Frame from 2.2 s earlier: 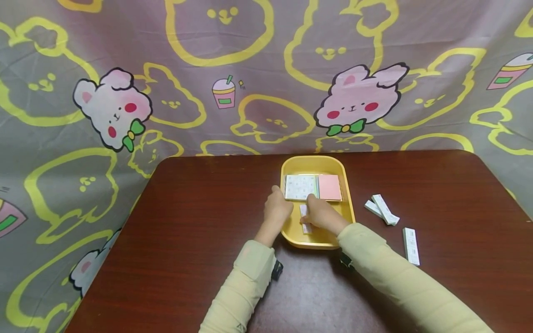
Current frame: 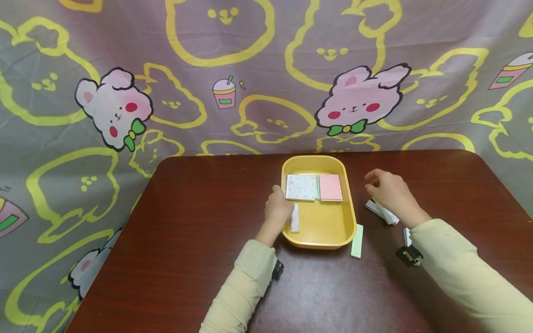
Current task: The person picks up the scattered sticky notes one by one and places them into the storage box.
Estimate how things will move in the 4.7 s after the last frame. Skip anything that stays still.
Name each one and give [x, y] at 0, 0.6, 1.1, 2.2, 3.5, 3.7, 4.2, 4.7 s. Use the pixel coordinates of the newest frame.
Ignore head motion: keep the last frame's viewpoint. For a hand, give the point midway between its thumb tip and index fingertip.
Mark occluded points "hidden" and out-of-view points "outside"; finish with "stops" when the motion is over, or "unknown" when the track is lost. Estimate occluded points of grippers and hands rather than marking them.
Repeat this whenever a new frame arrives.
white patterned sticky note strip: [386, 212] [383, 206] [382, 206] [366, 193] [312, 220] [311, 221] [305, 219] [305, 218]
right hand: [366, 185] [386, 206] [385, 206] [367, 190] [313, 216] [312, 217] [309, 218] [307, 218]

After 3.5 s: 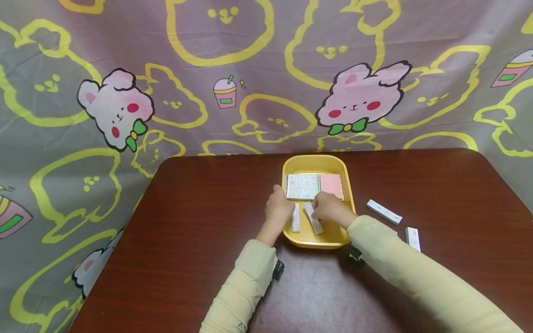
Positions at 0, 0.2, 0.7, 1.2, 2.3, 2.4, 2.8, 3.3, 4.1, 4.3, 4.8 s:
right hand: [314, 215] [313, 216] [310, 217] [308, 217] [311, 216] [312, 214] [327, 196] [367, 187] [379, 211] stops

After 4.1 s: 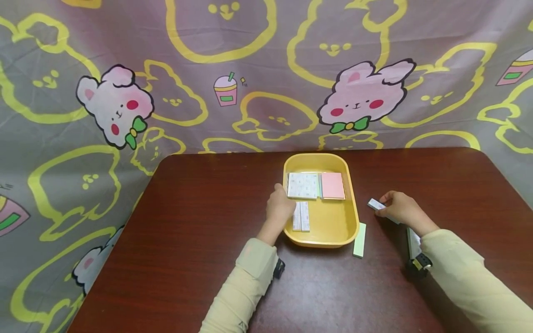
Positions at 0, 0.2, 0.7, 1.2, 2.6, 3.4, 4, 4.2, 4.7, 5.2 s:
white patterned sticky note strip: [383, 209] [383, 210] [384, 210] [384, 206] [338, 199] [315, 214] stops
right hand: [380, 211] [381, 213] [383, 211] [381, 203] [334, 192] [317, 211] stops

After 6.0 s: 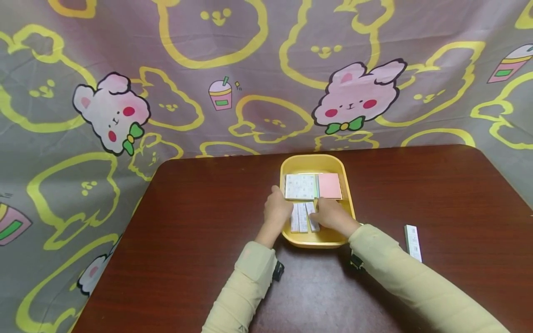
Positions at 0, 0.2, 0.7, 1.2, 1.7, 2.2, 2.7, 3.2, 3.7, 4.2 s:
white patterned sticky note strip: [413, 243] [413, 243] [413, 243] [413, 243] [413, 243] [413, 243] [411, 244] [411, 244] [411, 237] [413, 231]
right hand: [315, 217] [314, 218] [319, 206] [358, 192] [390, 199] [410, 215] [412, 230] [412, 234] [412, 229] [420, 216]

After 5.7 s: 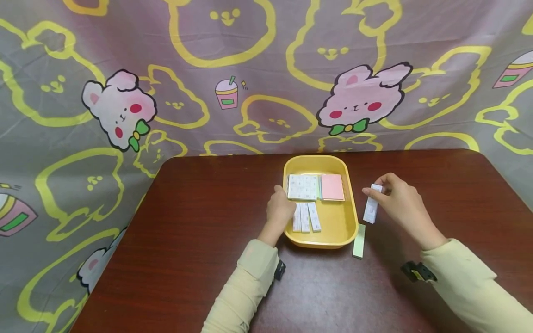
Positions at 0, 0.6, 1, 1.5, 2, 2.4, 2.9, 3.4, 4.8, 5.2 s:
white patterned sticky note strip: [372, 203] [344, 211] [335, 216] [327, 215] [323, 216] stops
right hand: [371, 190] [340, 198] [330, 206] [325, 207] [323, 206] [323, 210] [325, 213] [325, 213] [324, 205] [348, 205]

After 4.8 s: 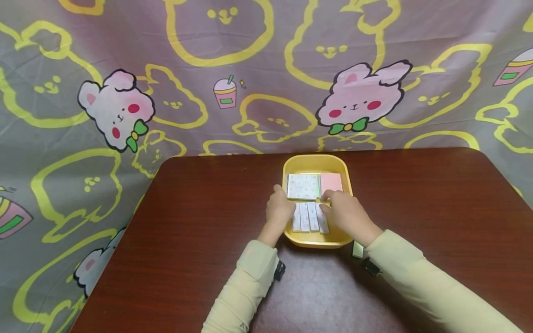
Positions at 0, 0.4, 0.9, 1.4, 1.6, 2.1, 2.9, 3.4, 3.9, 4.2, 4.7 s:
light green sticky note strip: [358, 249] [358, 249] [358, 249] [357, 239] [358, 239] [360, 240] [365, 233] [366, 226] [374, 205] [364, 196] [339, 214]
right hand: [323, 205] [347, 205] [367, 222] [361, 236] [361, 236] [362, 236] [364, 225] [369, 216] [381, 192] [372, 182] [339, 200]

